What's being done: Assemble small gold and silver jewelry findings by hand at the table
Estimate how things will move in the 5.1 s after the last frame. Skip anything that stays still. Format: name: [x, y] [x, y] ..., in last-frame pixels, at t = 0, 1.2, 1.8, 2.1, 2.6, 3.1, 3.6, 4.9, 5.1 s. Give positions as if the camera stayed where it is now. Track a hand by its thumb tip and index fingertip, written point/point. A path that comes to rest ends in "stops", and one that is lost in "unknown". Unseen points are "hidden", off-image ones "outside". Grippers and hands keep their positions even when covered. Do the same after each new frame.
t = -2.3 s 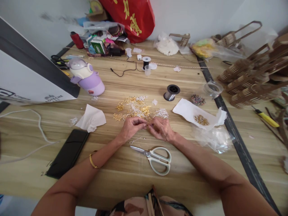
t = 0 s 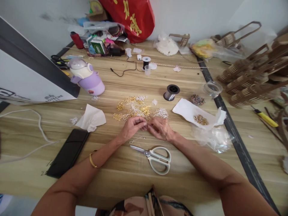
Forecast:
left hand: [149, 124]/[147, 125] [148, 122]/[147, 124] [146, 121]/[146, 122] [139, 115]/[140, 114] [136, 113]/[136, 112] [141, 120]/[141, 121] [141, 135]/[140, 136] [145, 125]/[144, 126] [145, 125]/[144, 127]
right hand: [149, 127]/[148, 127] [148, 128]/[149, 126] [151, 124]/[150, 124] [152, 122]/[150, 122] [150, 120]/[149, 120] [149, 117]/[149, 117] [150, 117]/[151, 118] [147, 125]/[145, 125] [147, 125]/[145, 125]

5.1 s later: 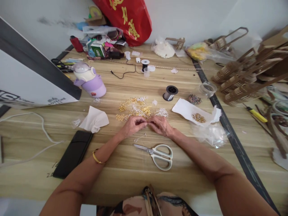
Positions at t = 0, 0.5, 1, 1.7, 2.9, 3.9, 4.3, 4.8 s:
white tissue sheet: [195, 113] [195, 113] [195, 113] [195, 113] [188, 110] [190, 104] [185, 101] [169, 101]
small heap of gold findings: [198, 118] [198, 118] [198, 118] [198, 118] [198, 118] [193, 113] [187, 111] [177, 111]
left hand: [148, 124]/[147, 126] [147, 121]/[144, 124] [146, 121]/[144, 124] [147, 120]/[143, 123] [148, 122]/[145, 126] [148, 123]/[145, 126] [148, 125]/[145, 127] [150, 130]/[146, 132]
right hand: [149, 124]/[147, 124] [148, 125]/[147, 124] [148, 125]/[147, 124] [148, 122]/[148, 120] [194, 112]/[196, 109] [200, 106]/[197, 110] [196, 103]/[191, 106] [182, 100]/[181, 107]

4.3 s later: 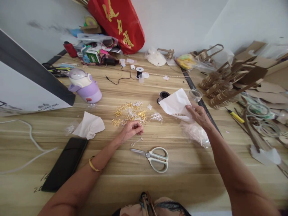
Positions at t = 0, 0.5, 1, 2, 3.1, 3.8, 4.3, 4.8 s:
white tissue sheet: [177, 106] [163, 106] [147, 108] [147, 104] [132, 110] [127, 113] [139, 101] [142, 111]
small heap of gold findings: [179, 115] [170, 115] [153, 115] [151, 112] hidden hidden hidden hidden
left hand: [145, 129]/[142, 131] [147, 134]/[143, 136] [147, 136]/[144, 138] [146, 134]/[143, 136] stops
right hand: [187, 107]/[183, 110] [174, 105]/[174, 111] [156, 106]/[160, 111] [156, 103]/[160, 107] [138, 106]/[142, 107] [136, 107]/[137, 110] [152, 98]/[152, 102] [153, 104]/[149, 104]

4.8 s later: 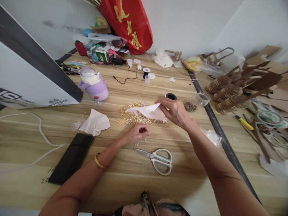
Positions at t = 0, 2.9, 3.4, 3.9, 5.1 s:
white tissue sheet: [148, 112] [199, 117] [196, 121] [189, 123] [198, 120]
right hand: [160, 105]/[156, 105] [215, 115]/[211, 113] [205, 126]/[200, 123] [196, 120]/[200, 115] unknown

